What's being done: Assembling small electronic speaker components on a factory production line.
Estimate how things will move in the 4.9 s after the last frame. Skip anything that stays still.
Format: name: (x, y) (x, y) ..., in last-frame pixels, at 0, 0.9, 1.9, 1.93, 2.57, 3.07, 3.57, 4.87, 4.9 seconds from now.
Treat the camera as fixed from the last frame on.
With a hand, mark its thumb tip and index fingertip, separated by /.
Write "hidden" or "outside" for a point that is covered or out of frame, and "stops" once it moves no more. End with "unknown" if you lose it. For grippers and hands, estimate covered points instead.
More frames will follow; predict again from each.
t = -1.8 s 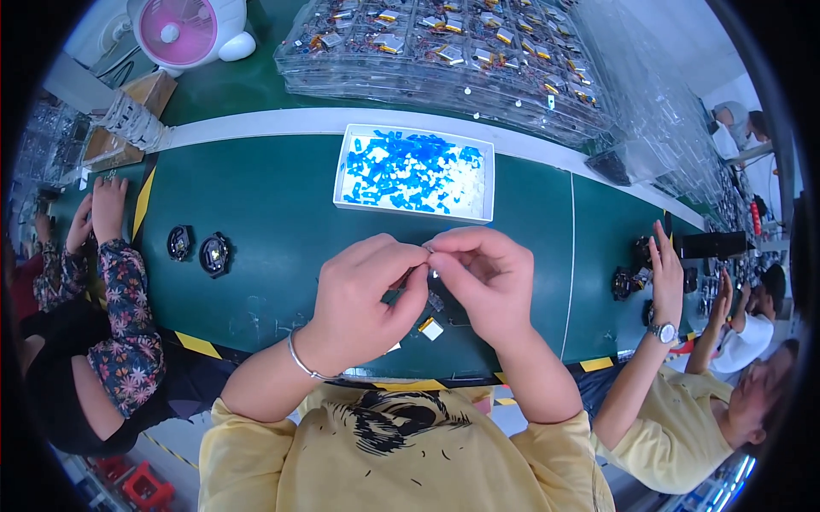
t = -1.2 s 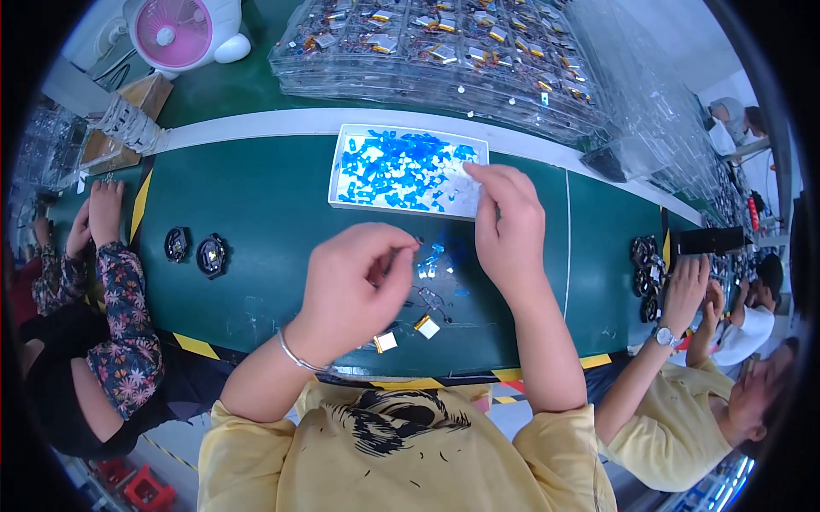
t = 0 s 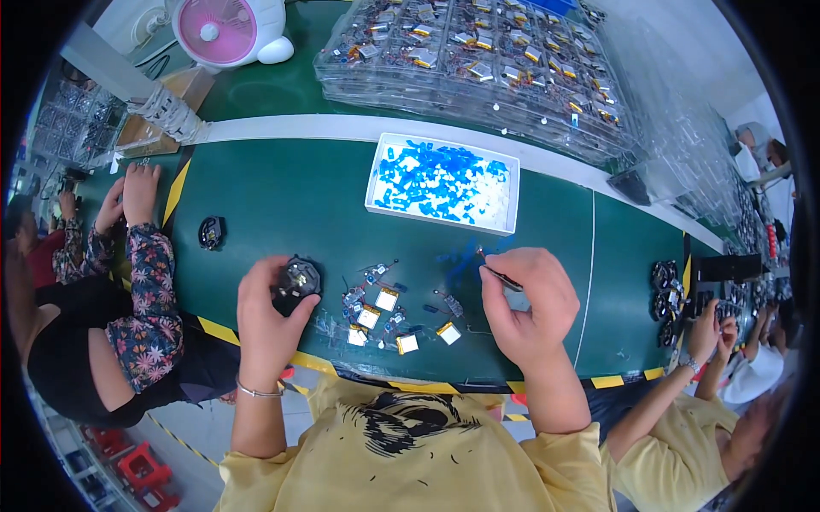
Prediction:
round black plastic housing: (297, 282) (465, 257) (441, 251) (442, 251) (447, 260) (438, 275) (451, 272) (445, 265) (445, 266)
wired battery and circuit board: (500, 275) (503, 271) (479, 257) (482, 254) (488, 248) (477, 263) (457, 234) (459, 221) (458, 221)
left hand: (298, 292)/(288, 264) (455, 272)/(480, 237) (438, 248)/(452, 241) (439, 250)/(454, 242) (443, 262)/(457, 248) (461, 277)/(449, 283) (456, 264)/(459, 256) (445, 270)/(468, 249) (445, 270)/(468, 246)
right hand: (490, 268)/(495, 263) (487, 268)/(501, 265) (464, 289)/(473, 253) (469, 287)/(476, 254) (490, 271)/(477, 251) (494, 279)/(475, 253) (475, 279)/(478, 269) (485, 276)/(494, 264) (483, 279)/(492, 267)

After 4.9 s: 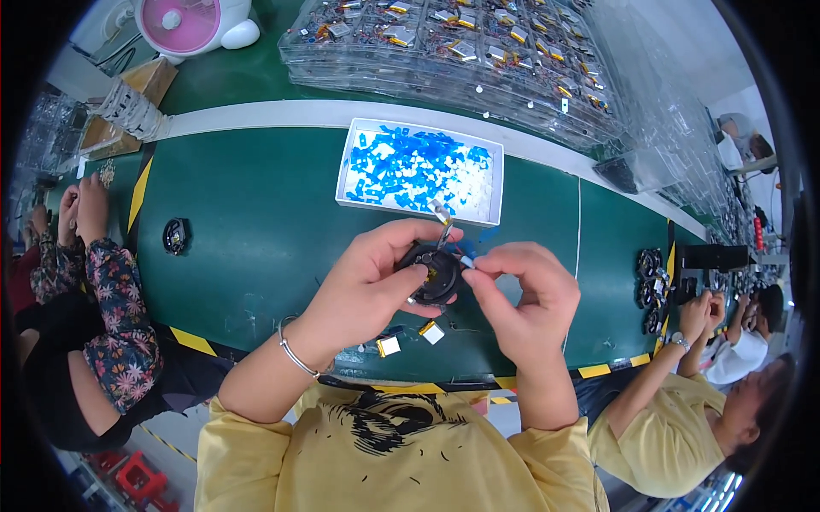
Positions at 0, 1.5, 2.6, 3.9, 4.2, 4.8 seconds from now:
round black plastic housing: (430, 273) (461, 286) (597, 254) stops
wired battery and circuit board: (445, 221) (475, 258) (616, 247) stops
wired battery and circuit board: (432, 332) (432, 332) (444, 311) (430, 281) (432, 283) (432, 273)
left hand: (427, 268)/(451, 242) (459, 305)/(464, 287) (442, 302)/(439, 303) (428, 268)/(434, 268) (431, 272)/(436, 272) (427, 263)/(435, 260)
right hand: (468, 277)/(478, 266) (497, 250)/(500, 243) (458, 308)/(458, 298) (476, 216)/(476, 208) (453, 259)/(454, 252) (500, 201)/(489, 170)

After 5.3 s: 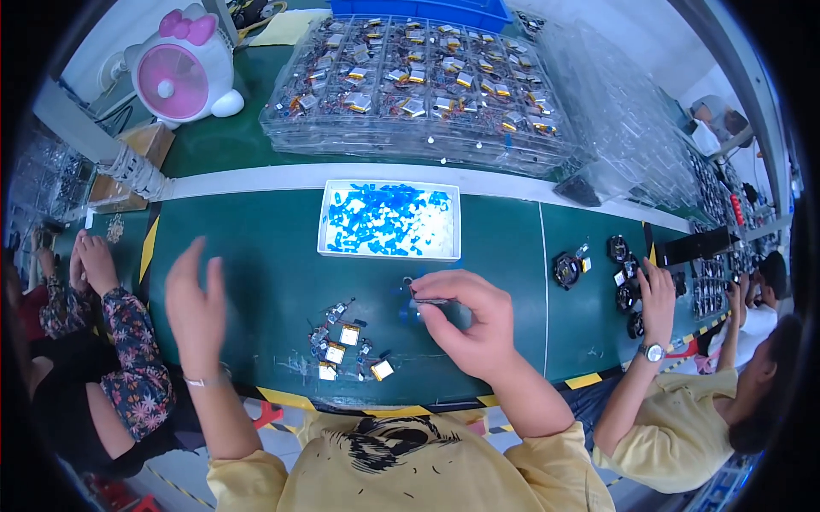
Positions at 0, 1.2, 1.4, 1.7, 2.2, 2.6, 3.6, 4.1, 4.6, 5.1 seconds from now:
round black plastic housing: hidden (388, 298) (383, 301) (383, 303) (386, 303) (392, 305) (378, 301) (383, 299) (387, 307) (379, 320)
wired battery and circuit board: (429, 300) (441, 312) (439, 314) (432, 315) (435, 319) (444, 319) (425, 315) (428, 296) (412, 274) (408, 277)
left hand: (217, 273)/(204, 253) (396, 298)/(403, 275) (393, 306)/(406, 281) (394, 311)/(406, 283) (398, 308)/(411, 286) (395, 312)/(412, 289) (393, 304)/(398, 292) (385, 296)/(397, 277) (403, 292)/(405, 294) (399, 288)/(404, 291)
right hand: (420, 308)/(418, 293) (425, 310)/(426, 302) (422, 312)/(424, 302) (422, 310)/(423, 302) (420, 312)/(423, 307) (423, 317)/(430, 310) (414, 313)/(418, 302) (440, 301)/(433, 292) (430, 298)/(429, 287) (430, 293)/(429, 290)

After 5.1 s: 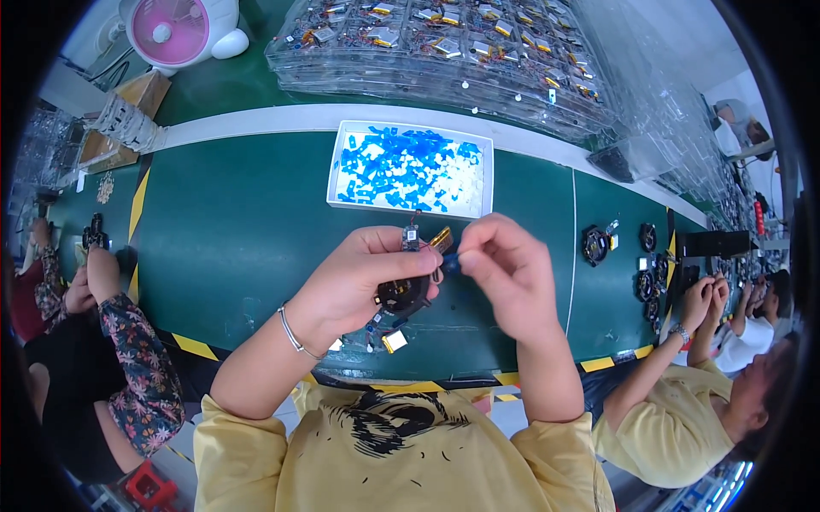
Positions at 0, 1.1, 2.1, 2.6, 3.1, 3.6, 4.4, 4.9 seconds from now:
round black plastic housing: (402, 289) (431, 266) (456, 262) (597, 286) stops
wired battery and circuit board: (436, 241) (459, 229) (476, 238) (613, 268) stops
left hand: (426, 253)/(430, 256) (428, 270)/(450, 233) (439, 255)/(446, 239) (426, 312)/(430, 309) (472, 232)/(468, 224) (535, 38)/(531, 40) (382, 268)/(388, 234) (339, 308)/(345, 286)
right hand: (459, 260)/(459, 258) (453, 264)/(458, 255) (499, 237)/(499, 227) (614, 389)/(631, 376) unknown

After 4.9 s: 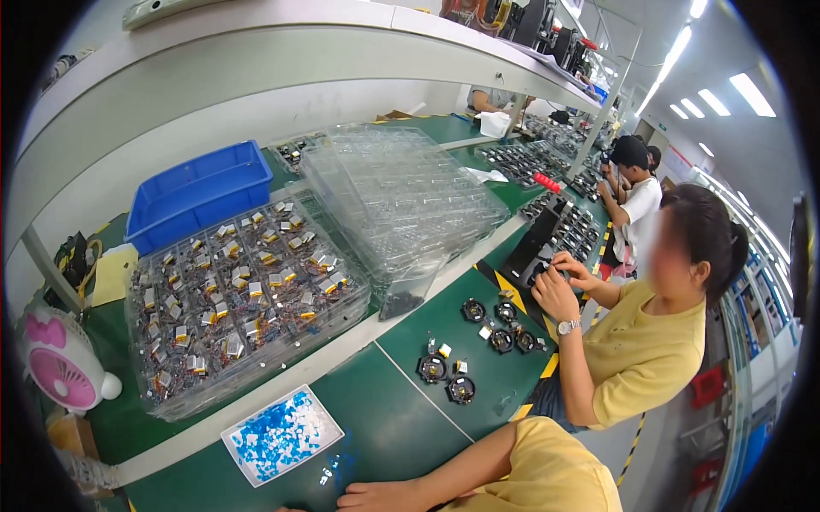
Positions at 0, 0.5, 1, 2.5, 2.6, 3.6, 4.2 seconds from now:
wired battery and circuit board: hidden hidden outside (330, 487) (326, 488) (333, 490) (321, 481)
left hand: outside outside/(299, 511) outside/(281, 507) (312, 487)/(303, 470) (310, 487)/(301, 469) (334, 495)/(332, 489) (314, 485)/(310, 461)
right hand: outside outside outside (344, 490)/(334, 487) (345, 486)/(334, 482) (337, 475)/(331, 474) (332, 478)/(319, 470)

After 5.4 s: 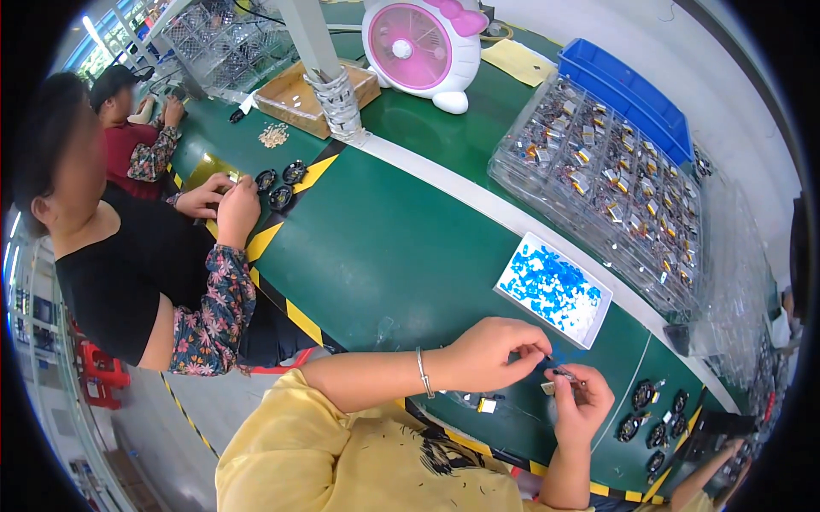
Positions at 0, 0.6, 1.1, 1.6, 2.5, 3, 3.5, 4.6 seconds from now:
round black plastic housing: (295, 172) (295, 172) (295, 172) (295, 172) (494, 307) (477, 321) (588, 366) (580, 367)
round black plastic housing: (281, 197) (281, 197) (281, 197) (281, 197) (391, 246) (462, 278) (470, 286) (470, 286)
round black plastic housing: (266, 182) (266, 182) (266, 182) (266, 182) (484, 256) (492, 257) stops
round black plastic housing: hidden hidden (309, 250) (309, 250) (434, 280) stops
wired battery and circuit board: (553, 380) (556, 383) (561, 380) (571, 393) (572, 385) (576, 377) (589, 390) (560, 384)
left hand: (535, 356)/(543, 348) (538, 372)/(546, 362) (540, 378)/(549, 364) (527, 375)/(545, 345) (475, 311)/(492, 278) (454, 316)/(469, 295) (554, 349)/(569, 335) (548, 361)/(559, 352)
right hand: (555, 377)/(563, 369) (559, 377)/(561, 369) (553, 381)/(559, 373) (557, 383)/(566, 380) (556, 378)/(567, 377) (558, 373)/(570, 368) (573, 382)/(584, 380) (555, 376)/(566, 376)

